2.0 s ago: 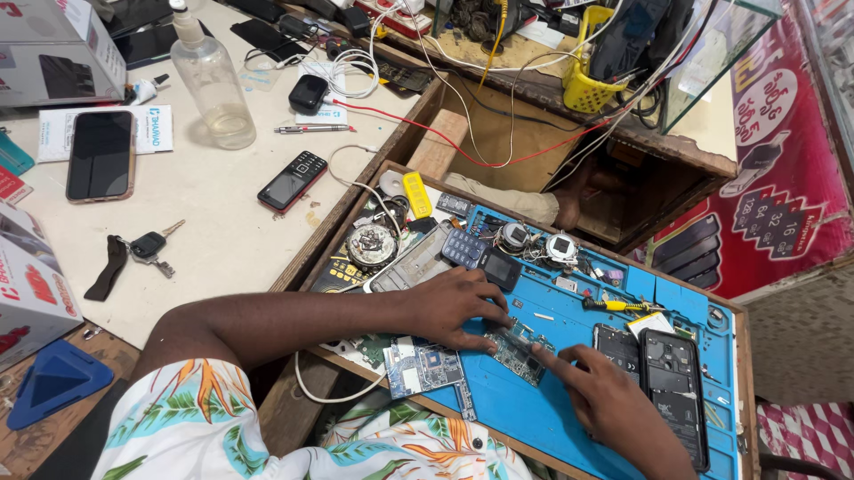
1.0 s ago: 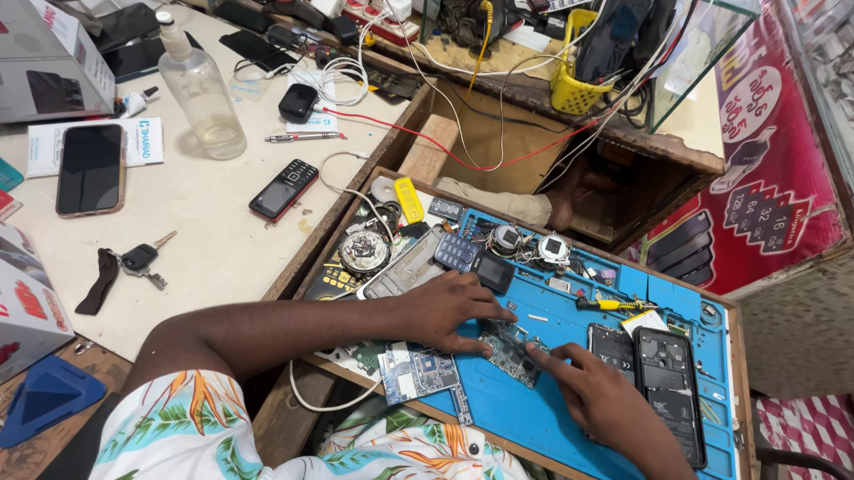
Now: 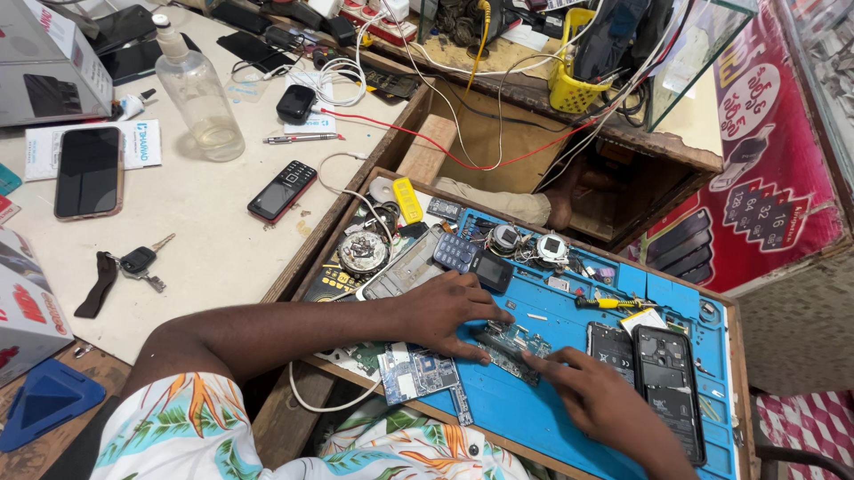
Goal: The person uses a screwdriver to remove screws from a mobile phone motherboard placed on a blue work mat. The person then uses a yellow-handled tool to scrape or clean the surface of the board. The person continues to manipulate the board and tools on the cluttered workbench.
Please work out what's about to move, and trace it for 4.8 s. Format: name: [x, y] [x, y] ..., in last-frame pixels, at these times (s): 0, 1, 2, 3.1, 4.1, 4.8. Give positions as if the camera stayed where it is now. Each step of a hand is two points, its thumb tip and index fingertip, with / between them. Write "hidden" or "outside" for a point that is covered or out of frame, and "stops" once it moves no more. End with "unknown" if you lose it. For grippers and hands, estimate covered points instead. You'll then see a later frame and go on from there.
dark grey cleaning brush: [515, 353] [541, 356] [531, 351] [535, 336] [525, 360] [533, 364]
right hand: [560, 391]/[517, 347] [588, 385]/[555, 359] [590, 379]/[544, 349] [576, 376]/[546, 342] [578, 396]/[536, 359] [589, 403]/[548, 362]

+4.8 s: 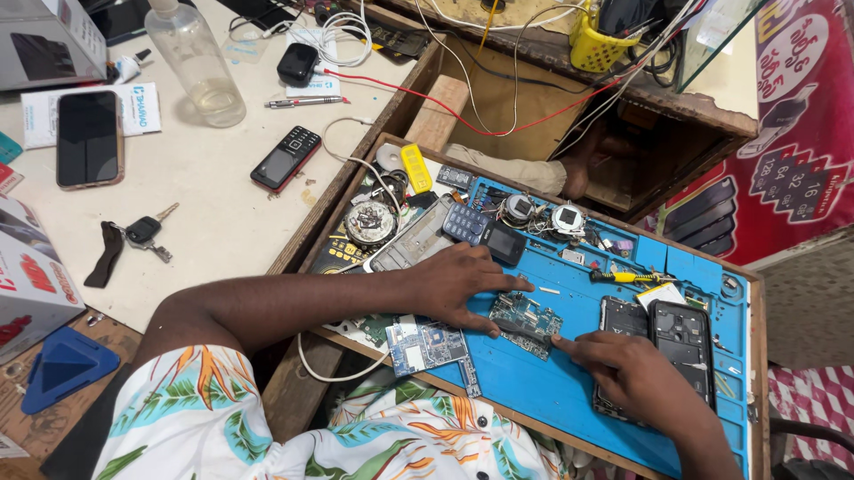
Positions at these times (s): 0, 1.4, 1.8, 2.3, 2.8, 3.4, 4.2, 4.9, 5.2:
dark grey cleaning brush: [544, 339] [590, 336] [580, 344] [578, 333] [567, 342] [533, 325] [530, 320] [542, 316] [541, 316]
right hand: [601, 378]/[560, 336] [647, 371]/[615, 341] [636, 371]/[609, 350] [627, 369]/[602, 338] [609, 369]/[584, 342] [570, 365]/[528, 322] [564, 355]/[533, 315] [579, 356]/[546, 316] [578, 354]/[545, 315]

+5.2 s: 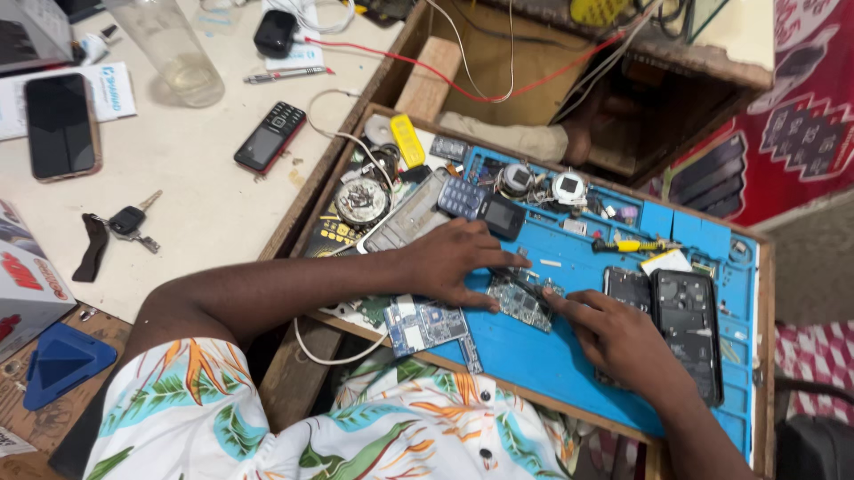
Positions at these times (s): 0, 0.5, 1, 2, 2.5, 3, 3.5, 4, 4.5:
dark grey cleaning brush: [540, 293] [557, 295] [551, 290] [551, 303] [536, 315] [552, 313] [582, 317] [590, 307] [565, 319]
right hand: [578, 331]/[545, 293] [598, 332]/[569, 306] [603, 337]/[580, 308] [589, 335]/[566, 314] [581, 346]/[550, 320] [607, 347]/[581, 319] [635, 351]/[613, 326] [647, 349]/[620, 315] [610, 345]/[587, 316]

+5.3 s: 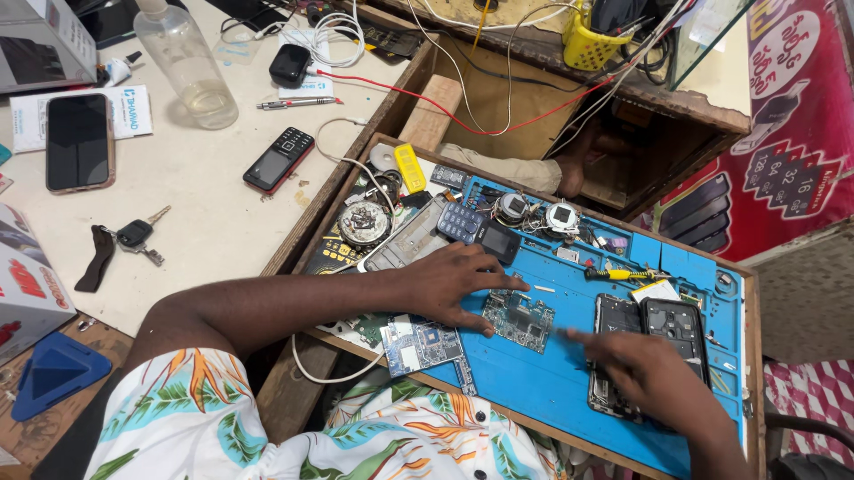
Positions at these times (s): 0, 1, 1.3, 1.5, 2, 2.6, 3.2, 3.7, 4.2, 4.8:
dark grey cleaning brush: [558, 331] [553, 317] [543, 329] [536, 340] [546, 340] [560, 341] [571, 351] [569, 331] [566, 341] [551, 328]
right hand: [602, 362]/[583, 345] [593, 358]/[568, 323] [586, 367]/[563, 335] [584, 376]/[553, 347] [605, 370]/[572, 346] [616, 374]/[576, 340] [629, 383]/[583, 349] [621, 370]/[585, 331] [603, 373]/[581, 342] [590, 362]/[568, 329]

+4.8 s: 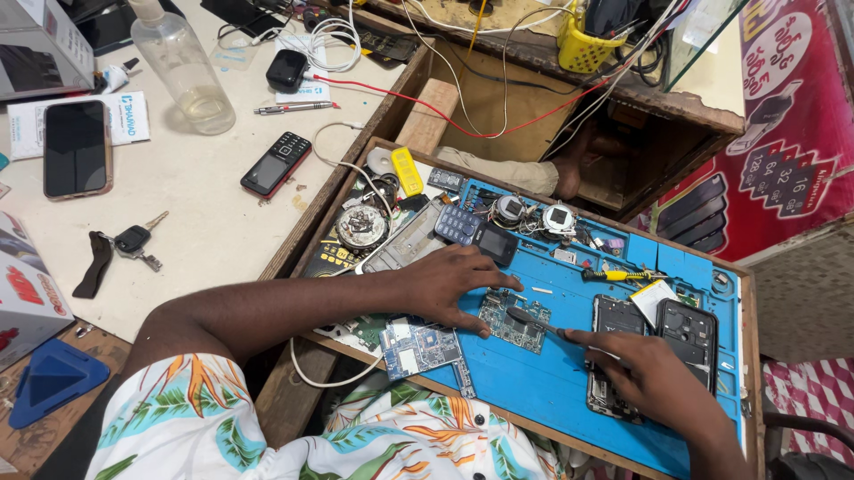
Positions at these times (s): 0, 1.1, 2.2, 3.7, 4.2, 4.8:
dark grey cleaning brush: [550, 328] [552, 324] [563, 317] [540, 308] [554, 318] [548, 310]
right hand: [588, 362]/[567, 329] [609, 366]/[576, 332] [612, 360]/[580, 323] [589, 363]/[551, 310] [594, 370]/[573, 342] [589, 353]/[563, 318]

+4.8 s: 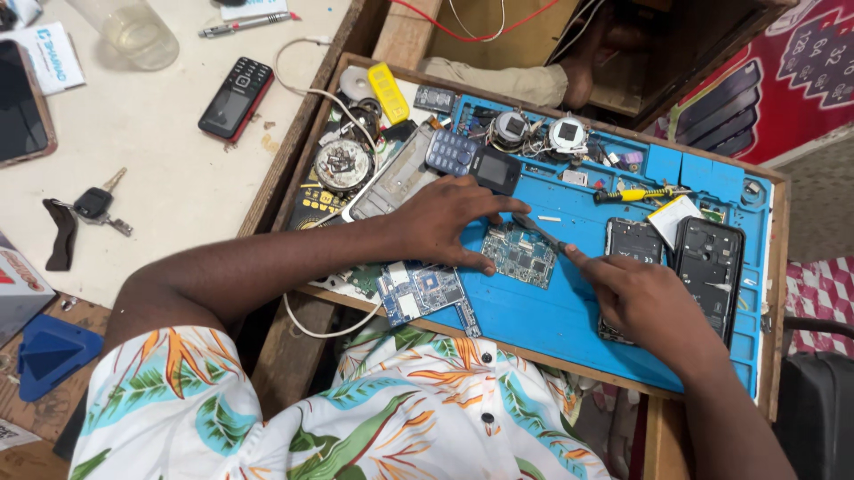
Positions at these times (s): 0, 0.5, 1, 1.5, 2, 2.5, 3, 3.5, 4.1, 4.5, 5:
dark grey cleaning brush: [555, 243] [555, 256] [545, 251] [546, 253] [564, 259] [553, 247] [557, 242] [567, 245] [554, 244] [557, 245] [568, 254]
right hand: [599, 286]/[571, 250] [600, 307]/[573, 268] [587, 297]/[557, 257] [591, 300]/[562, 261] [607, 302]/[574, 259] [601, 292]/[578, 262] [614, 284]/[583, 252] [620, 285]/[583, 254] [609, 292]/[574, 250] [616, 291]/[584, 257] [619, 293]/[593, 267]

